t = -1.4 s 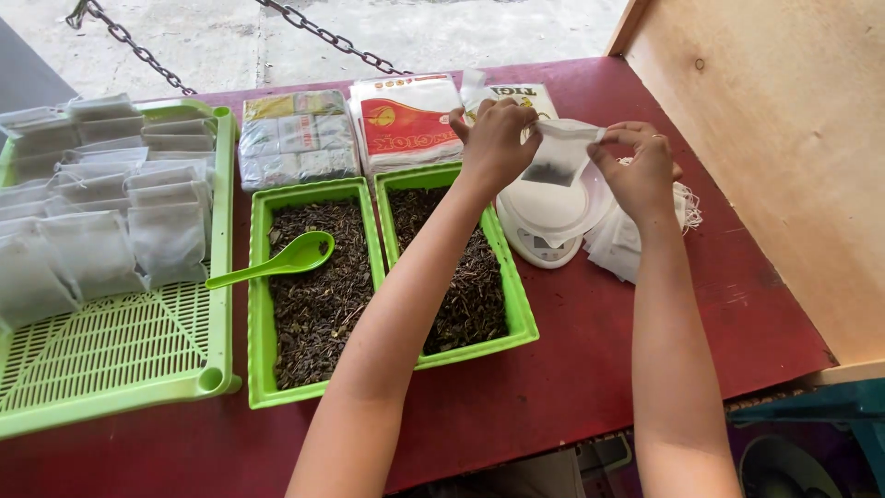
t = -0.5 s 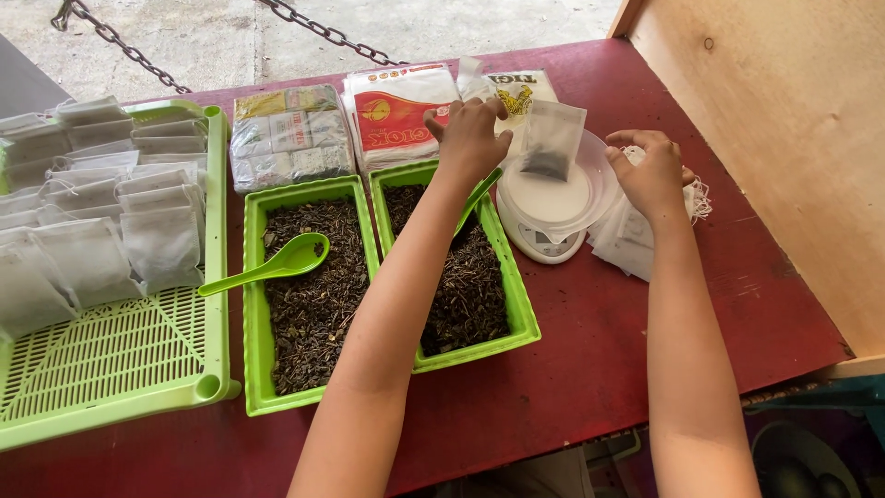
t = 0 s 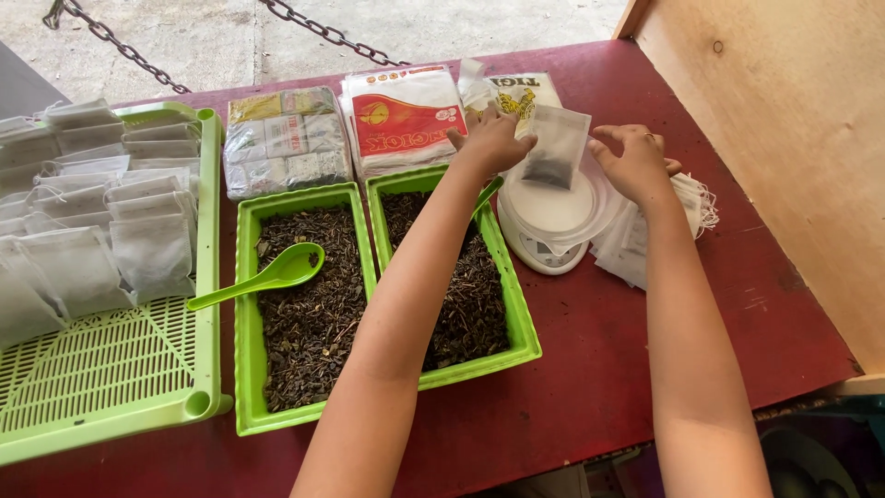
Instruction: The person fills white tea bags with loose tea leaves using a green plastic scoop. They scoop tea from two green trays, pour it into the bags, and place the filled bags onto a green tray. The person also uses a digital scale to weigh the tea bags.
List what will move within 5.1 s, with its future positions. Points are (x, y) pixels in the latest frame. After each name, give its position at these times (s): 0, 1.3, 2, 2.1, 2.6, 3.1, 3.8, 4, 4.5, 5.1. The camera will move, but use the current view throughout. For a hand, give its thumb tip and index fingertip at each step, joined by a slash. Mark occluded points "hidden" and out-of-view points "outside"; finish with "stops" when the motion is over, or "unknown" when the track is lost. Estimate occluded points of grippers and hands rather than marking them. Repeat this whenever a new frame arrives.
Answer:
white tea bag: (555, 148) (531, 123) (170, 191) (122, 213) outside outside stops
left hand: (532, 138)/(520, 120) (493, 102)/(493, 105) (119, 182)/(113, 185) (69, 205)/(62, 210) outside outside (178, 189)/(164, 165) (321, 150)/(319, 137) (580, 150)/(576, 140) (636, 203)/(635, 201)
right hand: (593, 148)/(594, 137) (575, 107)/(578, 97) (212, 171)/(217, 163) (162, 192)/(169, 184) (16, 299)/(14, 300) (30, 309)/(12, 287) (235, 178)/(230, 171) (348, 143)/(343, 143) (618, 136)/(610, 135) (674, 219)/(676, 204)

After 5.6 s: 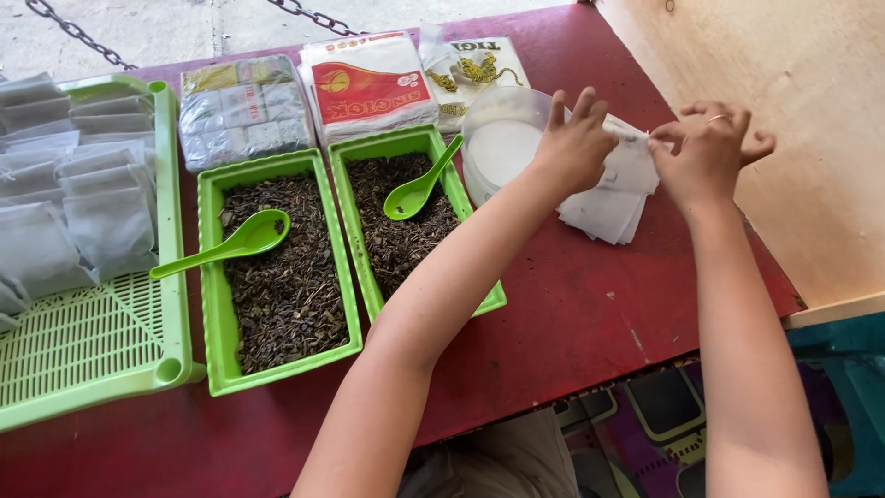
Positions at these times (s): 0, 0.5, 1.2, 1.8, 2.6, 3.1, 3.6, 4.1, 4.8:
white tea bag: (625, 156) (497, 76) (317, 150) (323, 173) (346, 194) (336, 207) (328, 203) (331, 223) (318, 205)
left hand: (589, 158)/(600, 153) (470, 47)/(478, 68) (280, 128)/(290, 125) (287, 183)/(273, 155) (310, 190)/(284, 191) (311, 180)/(309, 179) (322, 194)/(287, 181) (315, 192)/(308, 200) (299, 181)/(281, 184)
right hand: (649, 141)/(654, 140) (518, 43)/(527, 51) (339, 122)/(334, 92) (341, 160)/(355, 150) (336, 169)/(348, 156) (318, 181)/(321, 165) (338, 173)/(347, 157) (330, 179)/(329, 172) (335, 172)/(346, 159)

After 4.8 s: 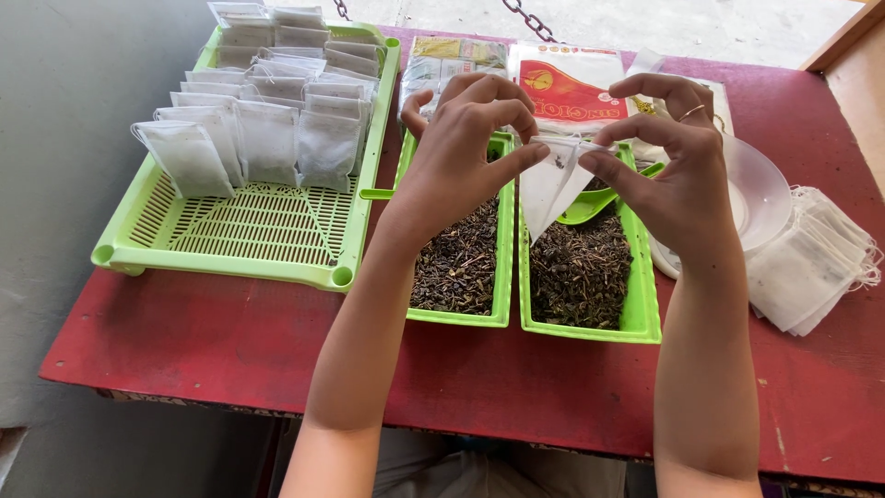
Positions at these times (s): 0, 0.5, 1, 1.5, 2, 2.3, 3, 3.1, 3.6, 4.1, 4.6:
white tea bag: (552, 181) (558, 170) (522, 143) (523, 145) (528, 152) (528, 152) (527, 157) (528, 158) (528, 176) (532, 194) (554, 188)
green plastic scoop: (595, 202) (595, 202) (595, 202) (596, 192) (596, 181) (600, 155) (613, 206) (614, 202) (625, 187) (649, 160) (640, 128)
left hand: (549, 154)/(529, 151) (573, 224)/(565, 151) (508, 184)/(500, 126) (497, 181)/(495, 138) (503, 186)/(505, 148) (504, 189)/(504, 149) (500, 189)/(503, 156) (503, 192)/(501, 159) (505, 209)/(500, 183) (520, 228)/(501, 204) (564, 229)/(536, 214)
right hand: (580, 157)/(597, 148) (601, 157)/(611, 141) (643, 163)/(646, 138) (639, 162)/(641, 155) (607, 165)/(620, 157) (613, 155)/(617, 137) (618, 180)/(626, 194) (621, 171)/(631, 176) (669, 136)/(679, 141) (736, 98)/(720, 122) (729, 125)/(712, 113)

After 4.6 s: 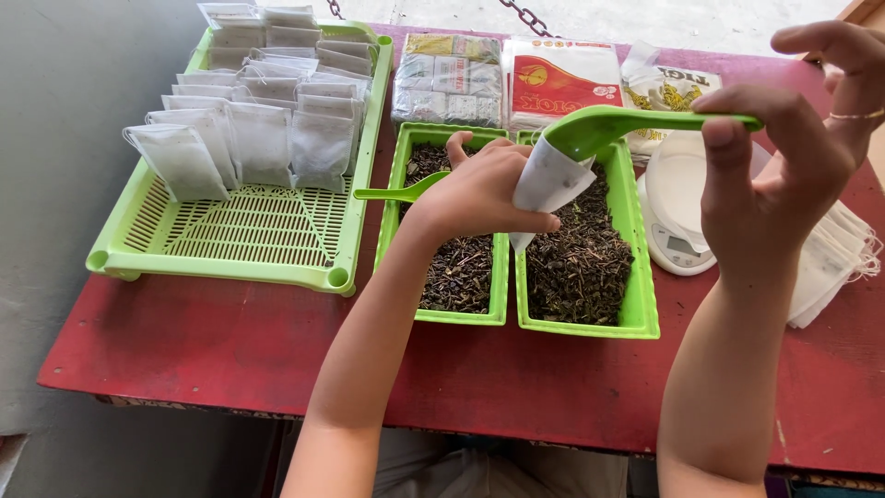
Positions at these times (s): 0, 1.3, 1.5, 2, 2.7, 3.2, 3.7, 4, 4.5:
white tea bag: (548, 184) (513, 178) (517, 181) (519, 188) (550, 178) (531, 157) (529, 155) (541, 161) (553, 147)
green plastic scoop: (625, 122) (595, 192) (607, 185) (645, 157) (627, 116) (615, 172) (599, 195) stops
left hand: (559, 225)/(531, 210) (494, 207)/(479, 198) (498, 211)/(478, 201) (501, 220)/(484, 206) (555, 205)/(531, 204) (526, 189)/(502, 191) (520, 184)/(499, 186) (539, 191)/(512, 194) (577, 201)/(542, 137)
right hand: (720, 117)/(703, 104) (607, 158)/(612, 161) (630, 141)/(642, 138) (730, 91)/(717, 100) (725, 122)/(704, 108) (666, 122)/(685, 126) (647, 165)/(647, 172) (577, 176)/(574, 157) (587, 136)/(596, 125)

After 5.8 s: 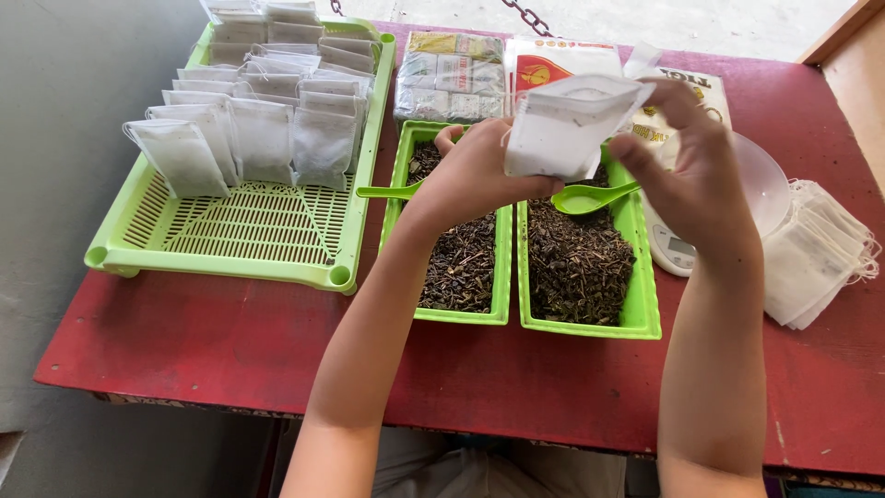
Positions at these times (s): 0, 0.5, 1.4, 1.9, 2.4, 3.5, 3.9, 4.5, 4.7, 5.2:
white tea bag: (567, 129) (593, 101) (601, 97) (600, 94) (592, 98) (593, 118) (599, 132) (583, 179) (577, 177) (583, 187)
left hand: (562, 189)/(542, 165) (544, 164)/(546, 163) (559, 169)/(563, 169) (557, 168)/(558, 164) (568, 164)/(540, 173) (570, 152)/(553, 161) (573, 166)/(552, 165) (579, 149)/(570, 144) (575, 148)/(568, 146) (589, 169)/(573, 164)
right hand: (612, 141)/(613, 96) (594, 154)/(599, 129) (588, 151)/(591, 127) (590, 152)/(595, 136) (584, 166)/(580, 140) (586, 153)/(581, 136) (589, 166)/(597, 130) (576, 173)/(589, 133) (588, 148)/(592, 139) (579, 152)/(604, 146)

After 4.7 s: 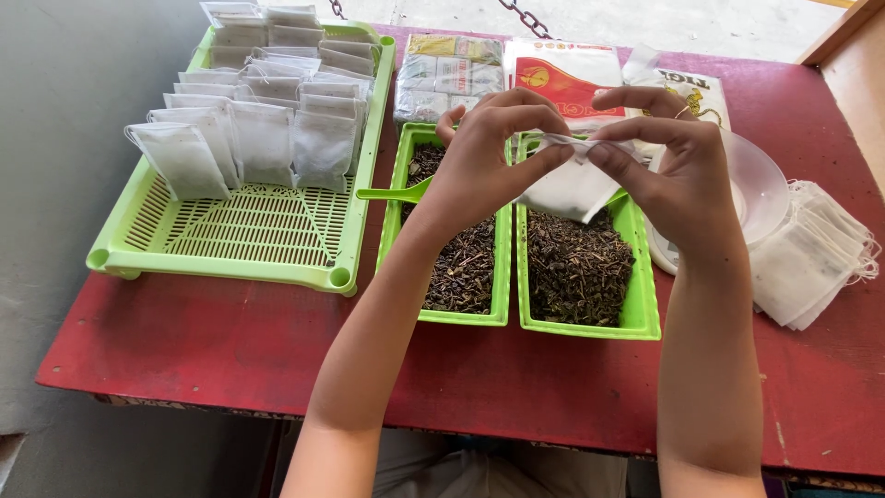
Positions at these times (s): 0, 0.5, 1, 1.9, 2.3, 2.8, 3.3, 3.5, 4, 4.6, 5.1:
white tea bag: (575, 177) (582, 187) (563, 181) (557, 180) (562, 176) (542, 160) (541, 165) (541, 165) (539, 173) (523, 183) (543, 204)
green plastic scoop: (615, 196) (615, 196) (615, 196) (615, 196) (615, 196) (615, 196) (596, 187) (596, 182) (598, 194) (631, 168) (631, 139)
left hand: (572, 149)/(566, 147) (587, 169)/(571, 164) (555, 148)/(550, 155) (557, 150)/(543, 150) (591, 230)/(584, 133) (535, 206)/(520, 156) (531, 212)/(512, 168) (530, 216)/(511, 167) (528, 217)/(506, 182) (504, 219)/(482, 198) (540, 253)/(513, 224)
right hand: (586, 148)/(590, 139) (577, 153)/(602, 147) (591, 158)/(594, 140) (585, 152)/(598, 142) (591, 160)/(611, 141) (623, 153)/(624, 131) (627, 175)/(637, 171) (622, 154)/(632, 143) (607, 171)/(615, 168) (684, 127)/(703, 130) (712, 104)/(715, 105)

